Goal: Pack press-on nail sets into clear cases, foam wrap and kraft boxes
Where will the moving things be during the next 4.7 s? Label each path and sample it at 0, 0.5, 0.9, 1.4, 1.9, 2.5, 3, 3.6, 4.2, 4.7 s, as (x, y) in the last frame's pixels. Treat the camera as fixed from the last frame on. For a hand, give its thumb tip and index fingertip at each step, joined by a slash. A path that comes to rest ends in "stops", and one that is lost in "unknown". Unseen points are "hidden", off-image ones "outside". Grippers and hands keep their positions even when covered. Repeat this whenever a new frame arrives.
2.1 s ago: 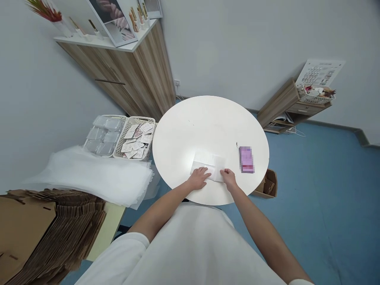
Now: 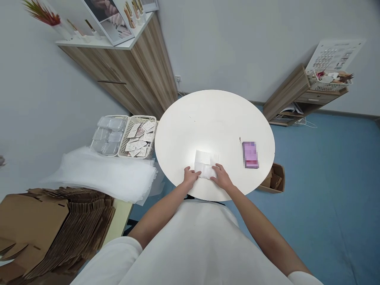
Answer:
white foam-wrapped nail case: (204, 166) (210, 164) (210, 164) (210, 166) (210, 166) (210, 175) (210, 168) (210, 167) (208, 167) (175, 147)
left hand: (199, 171)/(191, 167) (208, 175)/(207, 174) (210, 175)/(212, 176) (208, 177)/(211, 170) (208, 178)/(211, 168) (207, 186)/(209, 175) (206, 171)/(202, 166) (205, 170)/(204, 164) (202, 171)/(201, 166) (169, 152)/(169, 147)
right hand: (212, 178)/(212, 168) (210, 178)/(210, 167) (213, 171)/(212, 168) (215, 173)/(213, 168) (215, 182)/(209, 173) (215, 183)/(212, 179) (216, 170)/(218, 163) (218, 176)/(216, 172) (214, 170)/(214, 168) (178, 150)/(181, 149)

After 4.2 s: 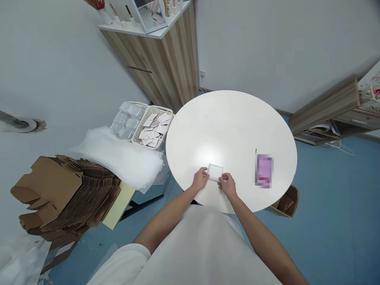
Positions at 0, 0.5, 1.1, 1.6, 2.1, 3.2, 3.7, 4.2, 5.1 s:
white foam-wrapped nail case: (215, 173) (185, 144) (179, 133) stops
brown kraft mailer box: (47, 192) (47, 192) (47, 192) (47, 192) (47, 192) (54, 189) (42, 188) (34, 190) (85, 158)
left hand: (207, 175)/(207, 170) (178, 148)/(179, 143) (174, 142)/(175, 135) (173, 143)/(173, 136) (160, 168)/(162, 163) (62, 211)/(59, 211) (40, 214)/(53, 212) (27, 221)/(42, 213) (54, 186)/(63, 184)
right hand: (220, 177)/(221, 175) (188, 149)/(190, 148) (183, 138)/(185, 136) (184, 141)/(187, 139) (176, 168)/(176, 167) (75, 179)/(69, 171) (43, 172)/(53, 171) unknown

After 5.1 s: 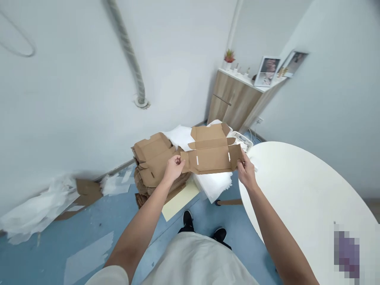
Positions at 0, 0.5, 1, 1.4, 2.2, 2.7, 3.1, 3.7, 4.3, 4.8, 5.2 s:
brown kraft mailer box: (211, 152) (297, 202) (302, 219) (297, 215) (291, 212) (294, 213) (294, 213) (291, 211) (293, 211) (290, 211) (288, 211)
left hand: (185, 161)/(185, 162) (266, 190)/(263, 185) (278, 204)/(278, 197) (278, 206)/(281, 197) (275, 218)/(281, 219) (279, 224)/(295, 206) (281, 225)/(294, 210) (264, 206)/(262, 192) (279, 209)/(273, 204) (273, 205)/(268, 206) (270, 208)/(267, 204)
right hand: (239, 161)/(241, 148) (336, 231)/(331, 215) (328, 253)/(328, 238) (316, 246)/(324, 239) (311, 223)/(305, 214) (316, 229)/(306, 220) (293, 236)/(302, 216) (290, 232)/(298, 214) (287, 232)/(297, 214) (284, 236)/(294, 213) (283, 237)/(292, 213)

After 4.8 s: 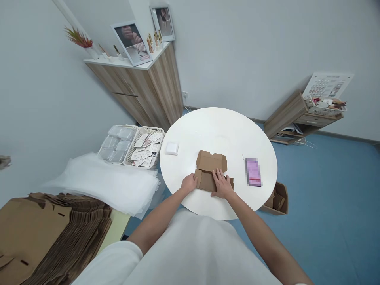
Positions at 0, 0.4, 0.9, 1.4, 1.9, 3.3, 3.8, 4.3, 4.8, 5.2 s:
brown kraft mailer box: (211, 172) (210, 173) (210, 172) (211, 171) (212, 171) (219, 171) stops
left hand: (196, 178)/(195, 180) (195, 181)/(194, 179) (200, 191)/(197, 170) (201, 194)/(201, 169) (204, 193)/(202, 169) (207, 184)/(206, 177) (204, 186)/(201, 182) (171, 164)/(168, 160) (168, 152)/(167, 148) (168, 154)/(168, 151)
right hand: (212, 196)/(213, 172) (211, 198)/(212, 173) (212, 197)/(212, 172) (220, 186)/(229, 172) (230, 185)/(227, 179) (229, 182)/(231, 183) (231, 180)/(232, 173) (187, 170)/(188, 166) (176, 149)/(179, 149) (178, 154)/(180, 152)

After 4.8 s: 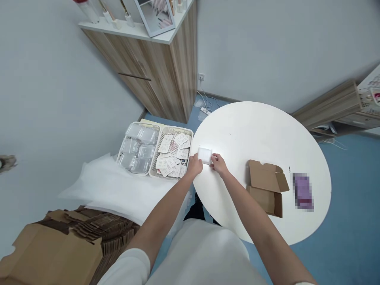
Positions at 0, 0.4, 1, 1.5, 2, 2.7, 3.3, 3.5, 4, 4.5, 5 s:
white foam-wrapped nail case: (205, 156) (205, 159) (241, 189) (286, 209) (285, 212) (287, 217) (287, 217) (287, 217) hidden hidden hidden
brown kraft mailer box: (266, 188) (266, 188) (266, 188) (266, 188) (266, 188) (263, 188) (266, 187) (268, 186) (266, 198) (259, 197) (262, 200)
left hand: (200, 160)/(197, 154) (200, 162)/(199, 157) (228, 187)/(226, 184) (265, 207)/(261, 199) (265, 209)/(258, 200) (249, 195)/(245, 190) (249, 172)/(245, 171) (247, 171)/(248, 170) (249, 187)/(249, 189) (246, 199)/(238, 192) (249, 211)/(251, 199)
right hand: (211, 158)/(212, 156) (212, 163)/(212, 159) (244, 194)/(245, 189) (279, 208)/(276, 202) (271, 208)/(267, 202) (277, 203)/(272, 196) (297, 182)/(279, 176) (302, 185)/(285, 178) (296, 200)/(280, 196) (274, 208)/(273, 204) (277, 217)/(274, 205)

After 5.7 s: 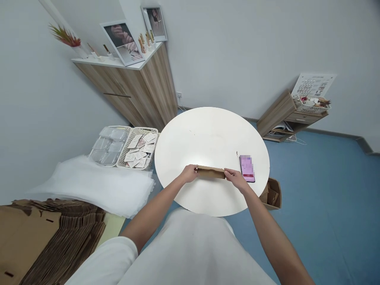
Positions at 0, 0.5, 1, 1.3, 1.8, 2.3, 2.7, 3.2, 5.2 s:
brown kraft mailer box: (211, 173) (211, 171) (211, 170) (212, 171) (211, 171) (210, 172) (210, 174) (213, 182) (320, 198)
left hand: (200, 175)/(201, 171) (198, 172)/(201, 166) (200, 163)/(201, 168) (201, 163)/(199, 170) (200, 166)/(200, 169) (198, 169)/(197, 168) (199, 176)/(198, 171) (206, 186)/(200, 181) (313, 201)/(306, 186)
right hand: (225, 172)/(223, 170) (225, 169)/(222, 170) (225, 169)/(223, 167) (225, 167)/(223, 166) (225, 168)/(223, 166) (224, 171)/(223, 168) (223, 178)/(224, 172) (225, 190)/(229, 184) (327, 215)/(332, 212)

